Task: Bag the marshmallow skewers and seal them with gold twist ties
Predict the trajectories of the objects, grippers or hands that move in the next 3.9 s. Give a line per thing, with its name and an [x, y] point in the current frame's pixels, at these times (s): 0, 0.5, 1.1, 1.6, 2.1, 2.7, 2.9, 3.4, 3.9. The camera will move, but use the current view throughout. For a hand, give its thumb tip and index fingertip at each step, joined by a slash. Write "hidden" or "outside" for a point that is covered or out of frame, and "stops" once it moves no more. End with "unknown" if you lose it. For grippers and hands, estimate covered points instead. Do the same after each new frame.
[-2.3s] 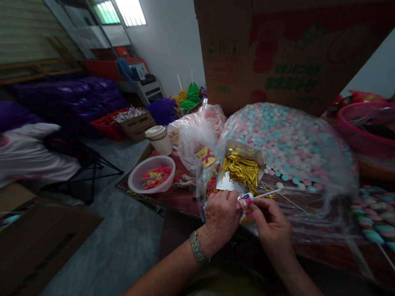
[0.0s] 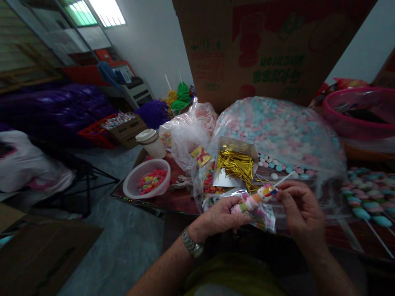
bagged marshmallow skewer: [250, 202] [250, 218] [237, 201] [246, 206] [248, 205] [257, 226] [231, 208] [235, 200] [242, 185]
gold twist tie: hidden hidden hidden hidden hidden hidden [258, 187] [265, 183] [262, 176]
left hand: [255, 221]/[253, 213] [251, 242]/[255, 235] [244, 204]/[244, 209] [253, 204]/[256, 209] [254, 204]/[256, 213] [255, 227]/[256, 226] [243, 198]/[245, 201] [244, 182]/[244, 185] [251, 168]/[248, 169]

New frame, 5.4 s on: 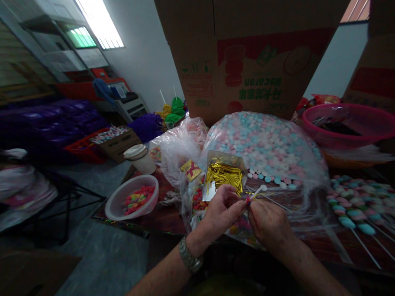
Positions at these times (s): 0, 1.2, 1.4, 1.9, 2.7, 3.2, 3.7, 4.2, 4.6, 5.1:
pastel marshmallow skewer: [339, 211] [339, 211] [339, 211] [339, 211] [339, 211] [325, 208] [298, 225] [274, 225] [249, 223] [242, 221]
clear printed candy bag: hidden hidden hidden [240, 216] [277, 225] [273, 207] [261, 214] [260, 222] [253, 224] [250, 223]
left hand: [246, 203]/[236, 192] [228, 214]/[223, 206] [226, 217]/[223, 210] [228, 228]/[224, 200] [275, 226]/[268, 229] [267, 210]/[267, 212] [257, 211]/[257, 213] [270, 240]/[262, 217] [272, 245]/[260, 228] [258, 235]/[255, 222]

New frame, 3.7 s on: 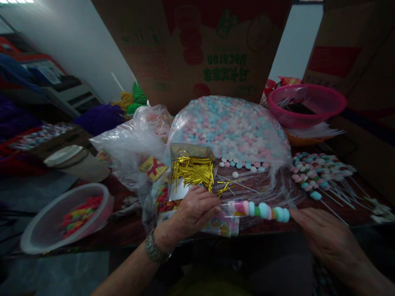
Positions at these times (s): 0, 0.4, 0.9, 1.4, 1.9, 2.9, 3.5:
pastel marshmallow skewer: [262, 211] [240, 216] [216, 219] [205, 222] [202, 250] [196, 227] [201, 241]
clear printed candy bag: [225, 210] [226, 217] [219, 220] [212, 223] [206, 249] [196, 224] [200, 239]
gold twist tie: hidden hidden hidden hidden hidden [220, 194] [210, 212]
left hand: [220, 209]/[222, 209] [235, 235]/[229, 210] [238, 238]/[227, 222] [219, 236]/[219, 219] [219, 262]/[213, 261] [206, 206]/[206, 211] [209, 218]/[210, 231]
right hand: [304, 222]/[288, 214] [274, 222]/[262, 218] [252, 224]/[248, 228] [244, 224]/[241, 229] [225, 249]/[223, 254] [227, 195]/[225, 198] [208, 216]/[213, 225]

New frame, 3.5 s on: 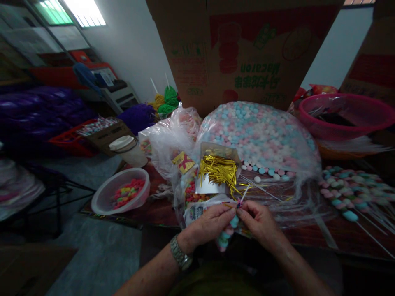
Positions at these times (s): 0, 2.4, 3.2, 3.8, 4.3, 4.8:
clear printed candy bag: hidden hidden hidden [270, 199] [282, 215] [267, 198]
left hand: [238, 210]/[236, 223] [224, 228]/[222, 195] [229, 214]/[226, 191] [243, 217]/[234, 177] [282, 219]/[274, 217] [262, 196]/[260, 204]
right hand: [236, 208]/[239, 218] [282, 232]/[282, 227] [273, 195]/[272, 191] [284, 193]/[283, 198] [295, 212]/[299, 229] [358, 217]/[349, 218]

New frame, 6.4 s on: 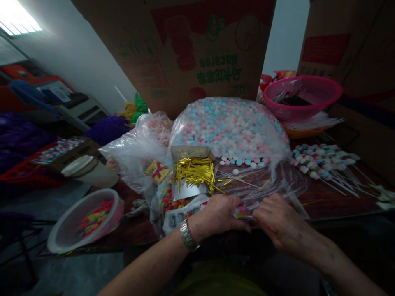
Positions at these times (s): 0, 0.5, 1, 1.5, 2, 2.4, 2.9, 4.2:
pastel marshmallow skewer: [225, 212] [221, 215] [212, 225] [203, 245] [197, 242] [187, 223] [191, 216] [216, 193]
clear printed candy bag: [230, 212] [229, 214] [216, 221] [204, 242] [201, 241] [187, 221] [191, 214] [214, 197]
gold twist tie: hidden hidden hidden hidden hidden [214, 185] [213, 191] [210, 213]
left hand: [252, 232]/[239, 217] [233, 220]/[231, 220] [229, 213]/[226, 219] [223, 226]/[220, 236] [207, 237]/[211, 232] [195, 205]/[196, 209] [199, 199]/[201, 202] [188, 186]/[205, 180]
right hand: [259, 218]/[260, 226] [255, 212]/[255, 219] [231, 216]/[232, 215] [227, 214]/[219, 211] [213, 230]/[218, 248] [214, 183]/[216, 188] [206, 200]/[201, 198] [216, 216]/[214, 222]

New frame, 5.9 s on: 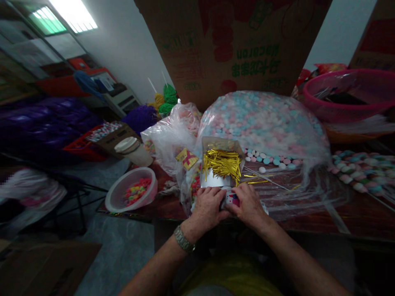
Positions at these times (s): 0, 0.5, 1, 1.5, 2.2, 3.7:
pastel marshmallow skewer: hidden hidden hidden [352, 172] [301, 161] [298, 214]
clear printed candy bag: [232, 200] [262, 188] [286, 203] [271, 185] [262, 194] [261, 205]
left hand: [231, 214]/[226, 194] [242, 208]/[228, 173] [280, 200]/[274, 205] [262, 192]/[262, 193] [257, 204]/[252, 204] [252, 202]/[256, 199]
right hand: [230, 203]/[231, 195] [284, 188]/[283, 193] [303, 191]/[309, 207] [386, 197]/[375, 190] [280, 186]/[280, 199] [341, 226]/[316, 217]

